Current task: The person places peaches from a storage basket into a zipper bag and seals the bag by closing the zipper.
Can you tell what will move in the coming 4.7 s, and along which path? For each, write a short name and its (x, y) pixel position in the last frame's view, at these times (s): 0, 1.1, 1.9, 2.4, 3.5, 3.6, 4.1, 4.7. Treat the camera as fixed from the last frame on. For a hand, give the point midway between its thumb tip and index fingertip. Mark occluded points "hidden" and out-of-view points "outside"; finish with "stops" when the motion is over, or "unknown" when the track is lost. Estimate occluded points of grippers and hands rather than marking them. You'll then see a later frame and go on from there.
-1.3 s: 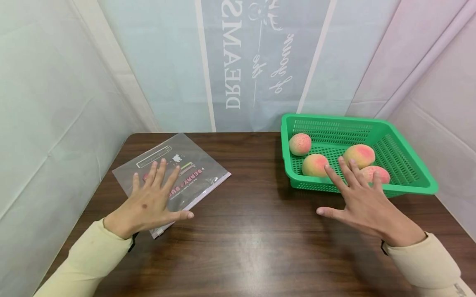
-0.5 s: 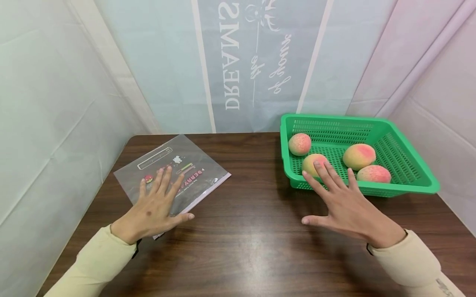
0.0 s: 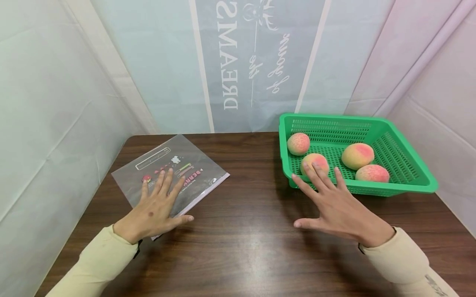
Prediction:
right hand: (298, 201) (272, 214) (258, 219) unknown

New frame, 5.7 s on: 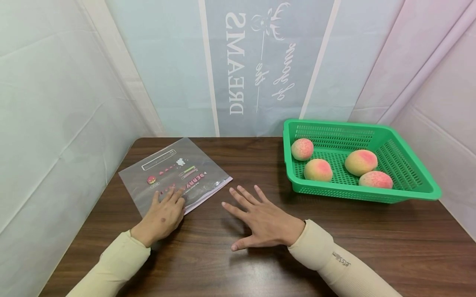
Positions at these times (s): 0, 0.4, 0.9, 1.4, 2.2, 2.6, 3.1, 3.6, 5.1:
left hand: (183, 210) (182, 207) (181, 200) (178, 200) (176, 197) (176, 197) (175, 197) (174, 196) (175, 187)

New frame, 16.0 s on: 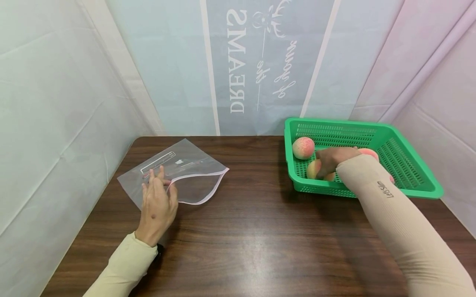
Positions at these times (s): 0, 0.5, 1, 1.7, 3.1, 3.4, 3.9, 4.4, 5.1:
yellow-pink peach: (321, 171) (321, 170) (319, 168) (316, 165) (310, 155) (307, 154) (305, 153) (302, 155) (289, 158)
right hand: (325, 170) (325, 169) (322, 164) (320, 163) (315, 152) (311, 151) (309, 152) (304, 153) (293, 155)

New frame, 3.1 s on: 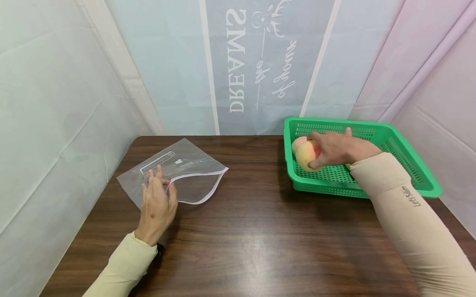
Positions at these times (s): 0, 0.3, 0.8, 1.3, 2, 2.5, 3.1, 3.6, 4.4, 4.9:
yellow-pink peach: (309, 156) (307, 154) (304, 154) (301, 155) (288, 159) (281, 162) (273, 169) (266, 172) (256, 180) (247, 186)
right hand: (314, 153) (310, 151) (308, 152) (303, 153) (292, 156) (284, 160) (276, 168) (269, 171) (260, 180) (251, 186)

